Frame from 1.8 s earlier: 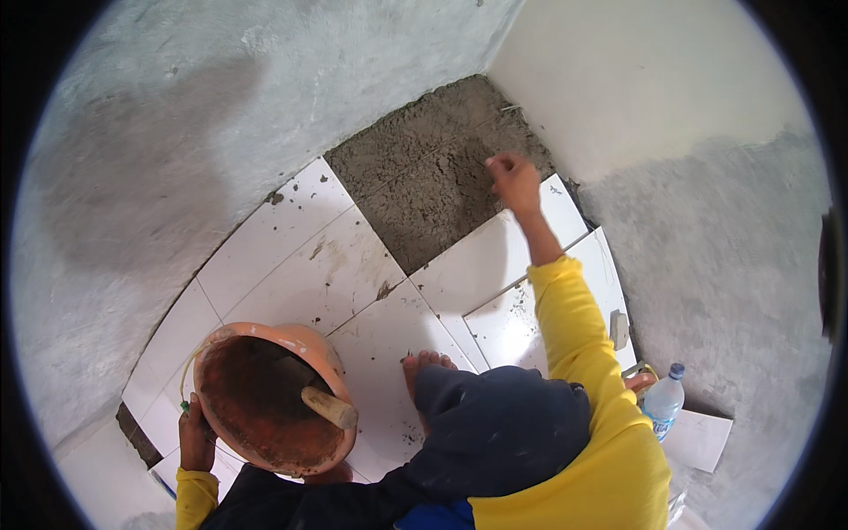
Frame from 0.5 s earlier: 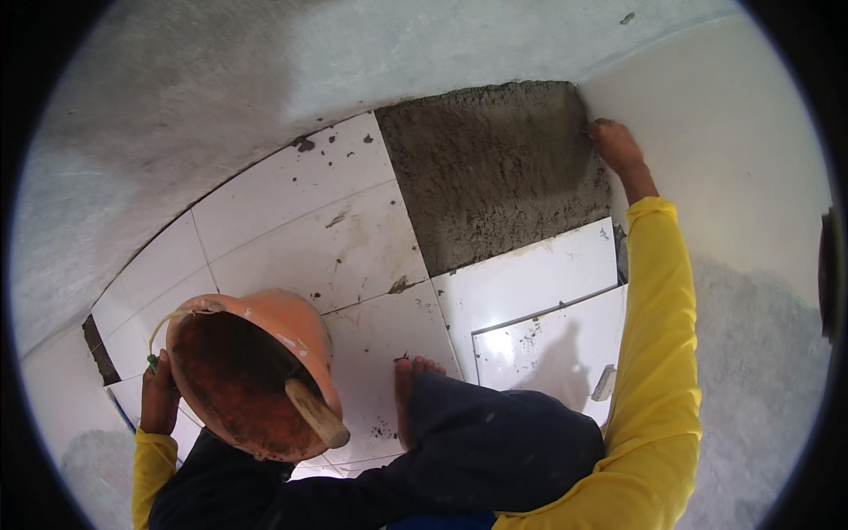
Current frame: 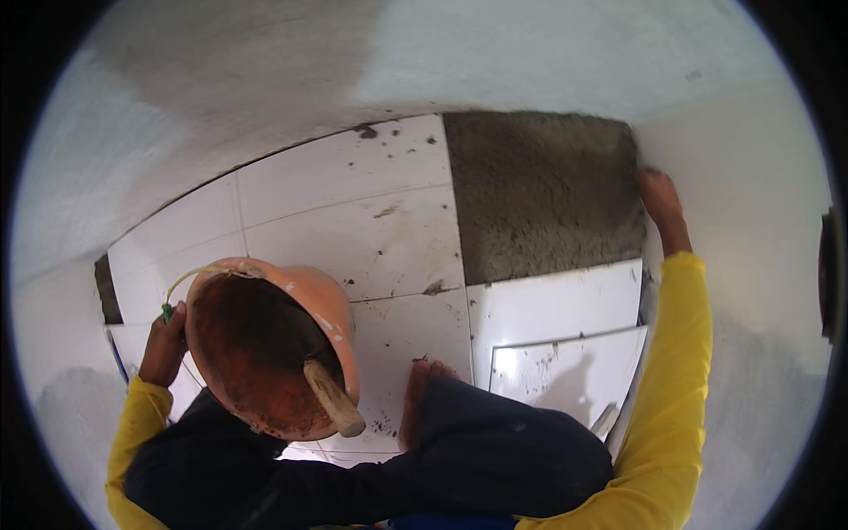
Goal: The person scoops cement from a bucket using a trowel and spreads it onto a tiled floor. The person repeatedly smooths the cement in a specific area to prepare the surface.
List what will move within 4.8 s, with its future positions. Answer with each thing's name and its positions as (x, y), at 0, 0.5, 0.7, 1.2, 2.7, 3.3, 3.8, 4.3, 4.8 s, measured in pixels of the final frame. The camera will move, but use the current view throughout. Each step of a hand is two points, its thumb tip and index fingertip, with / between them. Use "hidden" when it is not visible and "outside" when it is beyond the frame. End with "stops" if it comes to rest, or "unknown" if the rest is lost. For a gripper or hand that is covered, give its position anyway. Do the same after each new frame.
wooden-handled trowel: (314, 366) (314, 366) (314, 366) (314, 366) (314, 366) (314, 366) (314, 366) (297, 335) (411, 328)
thin string line with nail: (355, 200) (351, 213) (361, 190) (350, 206) (443, 201) (181, 234) (208, 226) (227, 222) (227, 222)
left hand: (179, 302)/(192, 318) (193, 300)/(207, 324) (202, 288)/(216, 307) (196, 288)/(214, 307) (187, 242)/(185, 201) (83, 170)/(87, 198) (133, 231)/(139, 230) (181, 260)/(201, 268) (184, 248)/(206, 257)
right hand: (640, 178)/(638, 172) (642, 179)/(638, 174) (657, 176)/(655, 169) (648, 177)/(648, 173) (198, 215)/(211, 205) (489, 312)/(504, 290) (485, 367)/(492, 361) (318, 399)/(324, 386) (451, 410)/(449, 354)

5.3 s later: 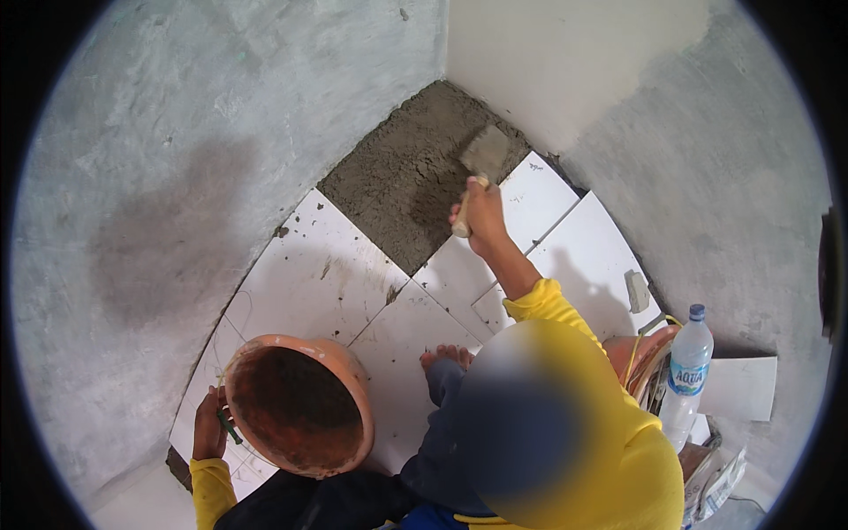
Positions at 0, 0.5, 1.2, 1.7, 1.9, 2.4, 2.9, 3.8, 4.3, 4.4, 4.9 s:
wooden-handled trowel: (480, 174) (446, 133) (455, 141) (451, 161) (444, 133) (456, 133) (378, 202) (330, 257) (352, 241) (338, 289) (398, 345)
left hand: (209, 388)/(232, 389) (210, 402)/(232, 399) (214, 393)/(236, 391) (211, 396)/(232, 393) (212, 401)/(233, 397) (215, 401)/(235, 397) (215, 401)/(236, 398) (215, 402)/(233, 396) (217, 406)/(240, 402) (218, 402)/(242, 399) (230, 415)/(250, 416)
right hand: (468, 177)/(470, 184) (433, 131)/(435, 140) (446, 165)/(457, 161) (464, 170)/(464, 176) (449, 140)/(452, 146) (450, 151)/(460, 149) (383, 206)/(396, 209) (343, 271)/(347, 255) (357, 262)/(362, 251) (351, 295)/(354, 282) (428, 346)/(426, 332)

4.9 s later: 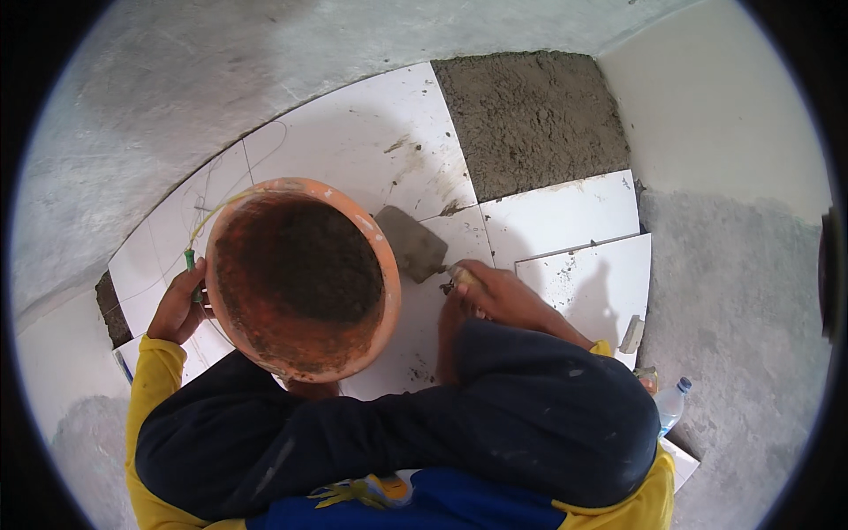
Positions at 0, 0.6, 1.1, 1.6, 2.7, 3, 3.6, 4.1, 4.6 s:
orange plastic bucket: (302, 278) (282, 279) (188, 289) (173, 362) stops
wooden-handled trowel: (432, 262) (491, 203) (564, 186) (515, 208) (631, 201) (626, 215) (585, 173) (613, 198) (625, 217)
left hand: (201, 258)/(222, 267) (197, 293)/(204, 286) (163, 366)/(168, 356) (179, 401)/(187, 391) (393, 274)/(393, 258) (482, 260)/(472, 246) (458, 266)/(452, 252) (473, 259)/(468, 247) (472, 255)/(465, 240)
right hand: (468, 281)/(466, 265) (526, 228)/(515, 208) (588, 221)/(578, 200) (550, 237)/(537, 216) (615, 211)/(612, 203) (609, 220)/(614, 211) (563, 179)/(569, 172) (598, 200)/(599, 198) (612, 215)/(610, 214)

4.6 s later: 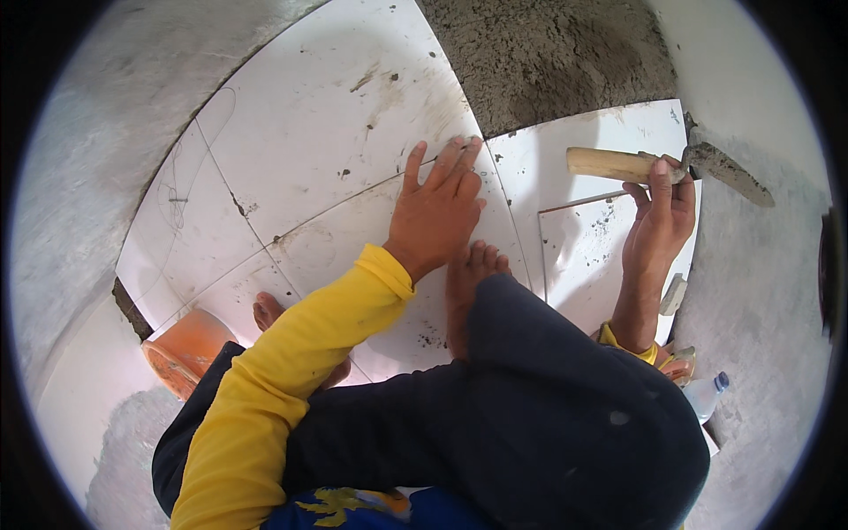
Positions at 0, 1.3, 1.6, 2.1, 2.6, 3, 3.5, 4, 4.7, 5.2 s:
wooden-handled trowel: (678, 164) (682, 226) (671, 230) (522, 228) (626, 135) (640, 88) (517, 104) (544, 149) (517, 57) (593, 22)
left hand: (480, 204)/(470, 185) (331, 189)/(327, 164) (335, 171)/(341, 149) (347, 160)/(348, 140) (356, 161)/(359, 143) (350, 165)/(353, 146) (332, 162)/(333, 141) (315, 151)/(316, 132) (332, 174)/(333, 154) (338, 172)/(336, 152)
right hand: (663, 161)/(658, 156) (670, 227)/(666, 222) (660, 234)/(656, 226) (542, 250)/(548, 236) (625, 136)/(611, 136) (649, 81)/(632, 79) (519, 94)/(489, 99) (541, 142)/(522, 152) (521, 79)/(534, 83) (598, 13)/(612, 38)

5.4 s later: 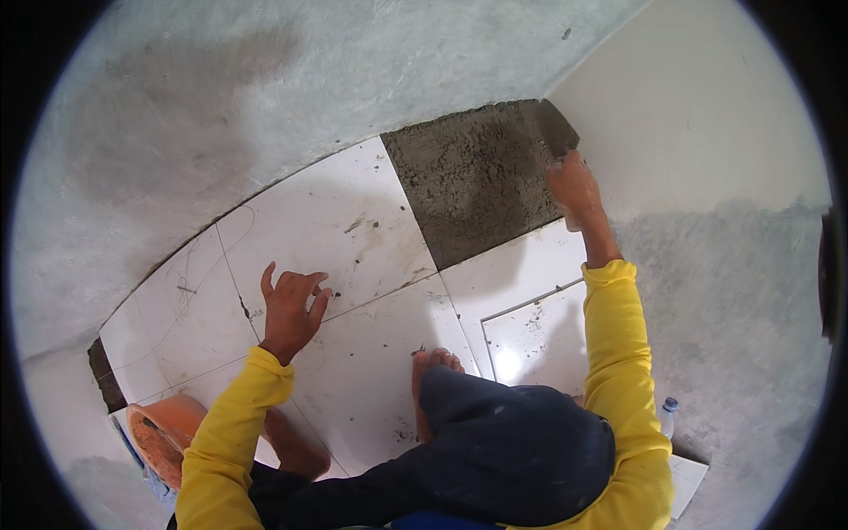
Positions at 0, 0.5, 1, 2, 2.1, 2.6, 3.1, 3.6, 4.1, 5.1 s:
wooden-handled trowel: (564, 150) (555, 119) (475, 166) (525, 174) (502, 185) (507, 169) (587, 180) (588, 186) (573, 164) (140, 358)
left hand: (324, 295)/(324, 279) (323, 302)/(324, 287) (324, 300)/(323, 285) (325, 297)/(325, 282) (326, 297)/(327, 282) (332, 295)/(333, 281) (332, 294)/(334, 278) (322, 289)/(324, 274) (320, 298)/(322, 282) (165, 488)/(177, 484)
right hand: (551, 163)/(560, 167) (566, 142)/(567, 136) (484, 182)/(495, 181) (533, 170)/(530, 193) (516, 174)/(514, 197) (513, 168)/(514, 189) (583, 200)/(596, 198) (584, 210)/(597, 200) (569, 192)/(580, 182) (157, 364)/(137, 345)

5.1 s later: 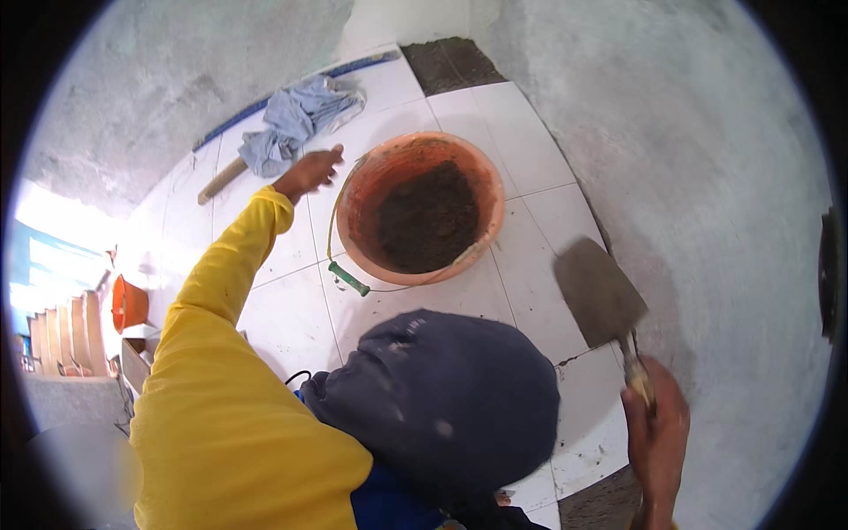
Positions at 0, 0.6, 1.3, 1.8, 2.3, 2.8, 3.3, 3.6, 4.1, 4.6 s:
orange plastic bucket: (420, 208) (437, 216) (392, 202) (433, 200) stops
wooden-handled trowel: (620, 331) (436, 231) (582, 301) outside outside outside (608, 527) outside outside outside
left hand: (336, 145)/(335, 162) (367, 169)/(379, 180) (321, 166)/(330, 160) (570, 177)/(569, 149) (633, 449)/(634, 405) (632, 468)/(628, 420) (637, 472)/(627, 430) (622, 462)/(627, 418) (599, 483)/(643, 474) (606, 478)/(638, 465)
right hand: (630, 396)/(645, 363) (452, 252)/(466, 239) (590, 365)/(605, 346) outside outside outside outside outside outside outside

